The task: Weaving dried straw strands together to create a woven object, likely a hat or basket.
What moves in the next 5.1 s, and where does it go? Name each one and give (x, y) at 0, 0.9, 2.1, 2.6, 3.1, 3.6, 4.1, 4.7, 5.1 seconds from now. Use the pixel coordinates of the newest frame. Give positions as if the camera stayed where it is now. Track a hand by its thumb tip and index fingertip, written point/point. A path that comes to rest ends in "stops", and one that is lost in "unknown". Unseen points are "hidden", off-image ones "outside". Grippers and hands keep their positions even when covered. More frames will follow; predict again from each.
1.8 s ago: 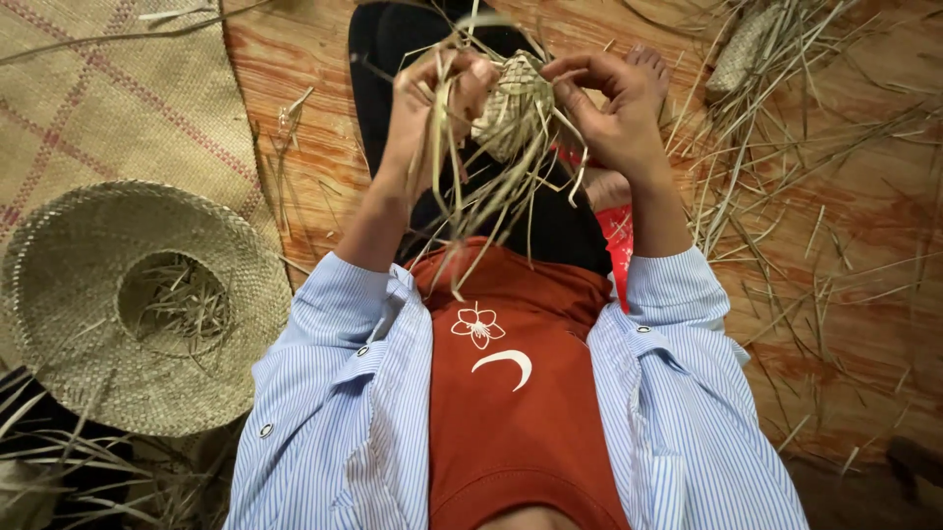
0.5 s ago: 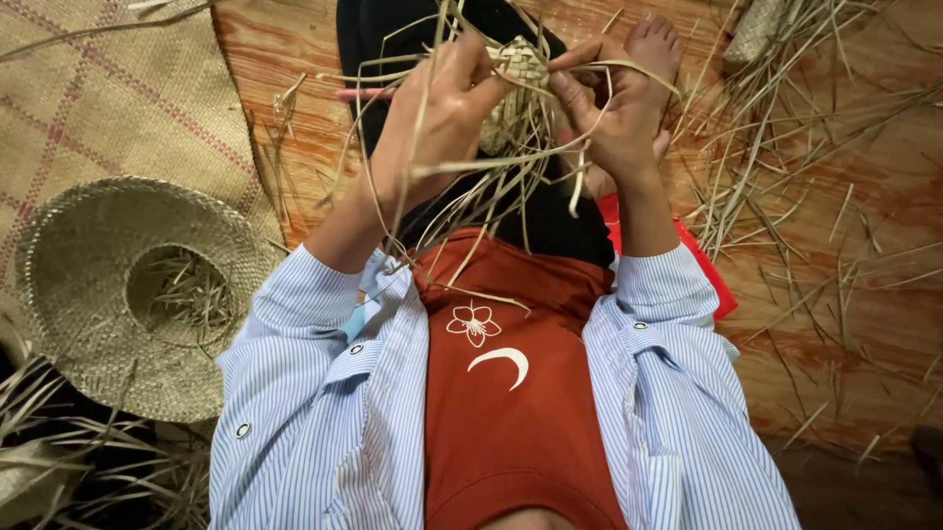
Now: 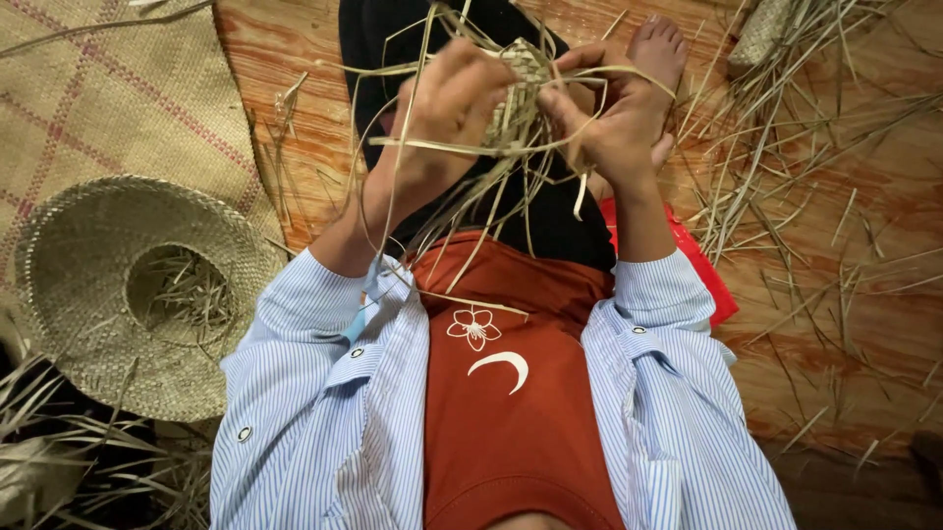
partly woven straw piece with loose strands: (516, 97) (507, 106) (509, 108) (527, 116) (515, 111) (509, 107) (512, 106) (515, 122) (501, 153)
thin pink-handled tool: (366, 107) (354, 130) (374, 109) (393, 118) (369, 142) (365, 146) (371, 140) (377, 132) (381, 127)
left hand: (495, 84)/(509, 81) (470, 104)/(482, 94) (489, 99)/(497, 107) (498, 131)/(509, 123) (485, 116)/(489, 99) (490, 111)/(481, 114) (490, 115)/(484, 117) (480, 126)/(508, 118) (502, 140)/(512, 116)
right hand: (543, 89)/(563, 63) (529, 109)/(537, 90) (538, 109)/(539, 87) (635, 82)/(612, 111) (546, 98)/(553, 86) (539, 102)/(548, 93) (537, 108)/(547, 96) (543, 113)/(553, 97) (525, 136)/(523, 123)

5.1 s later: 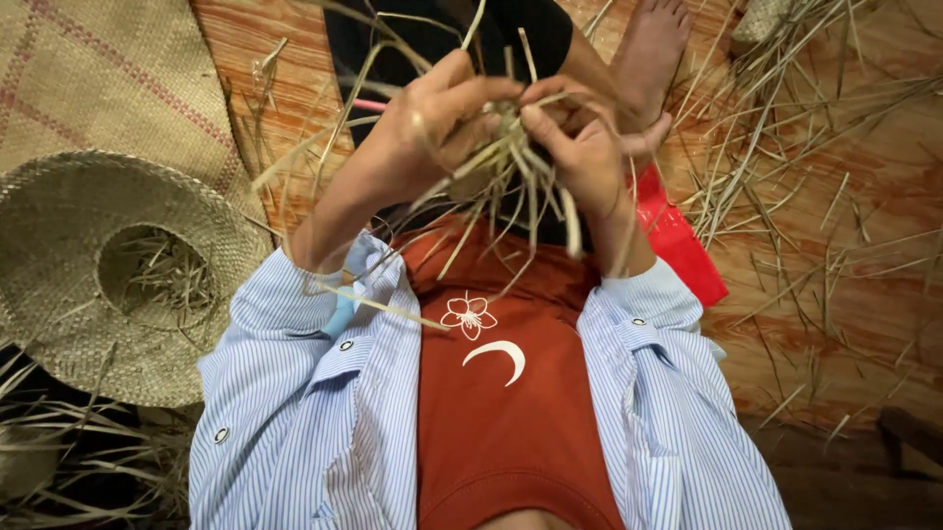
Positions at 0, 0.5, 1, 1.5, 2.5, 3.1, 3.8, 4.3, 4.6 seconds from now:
partly woven straw piece with loose strands: (501, 135) (515, 150) (534, 136) (553, 128) (543, 119) (545, 124) stops
thin pink-handled tool: (371, 106) (390, 102) (422, 63) (435, 77) (430, 128) (433, 134) (433, 128) stops
left hand: (502, 122)/(514, 96) (513, 124)/(513, 121) (553, 105)/(544, 94) (545, 105)/(565, 74) (543, 123)/(544, 104) (533, 131)/(546, 114) (526, 129)/(539, 117) (515, 132)/(542, 117) (511, 129)/(543, 118)
right hand: (525, 118)/(524, 103) (685, 80)/(695, 77) (824, 97)/(813, 84) (761, 146)/(755, 137) (585, 122)/(587, 119) (580, 138)/(585, 132) (584, 136)/(590, 133) (577, 144)/(582, 135) (576, 144)/(584, 135)

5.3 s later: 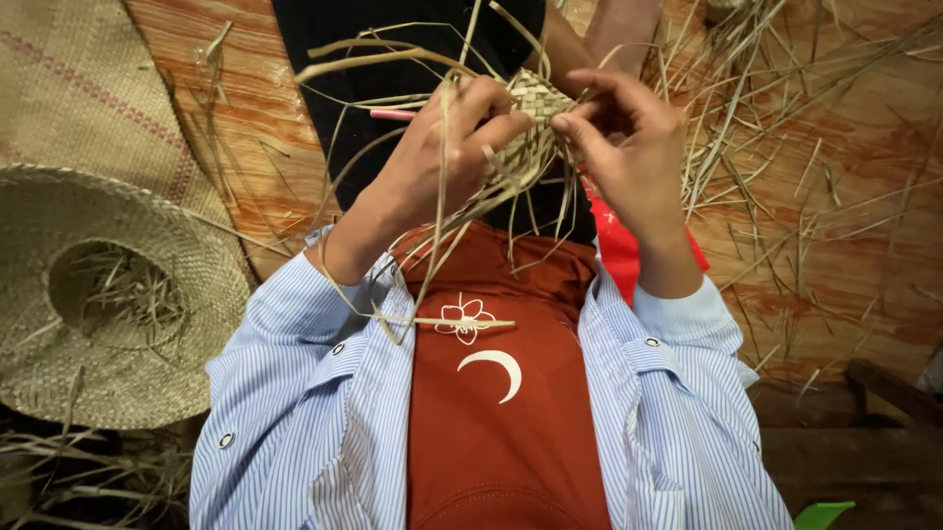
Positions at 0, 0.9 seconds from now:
partly woven straw piece with loose strands: (530, 125) (517, 140)
right hand: (558, 124)/(570, 75) (538, 133)/(550, 121)

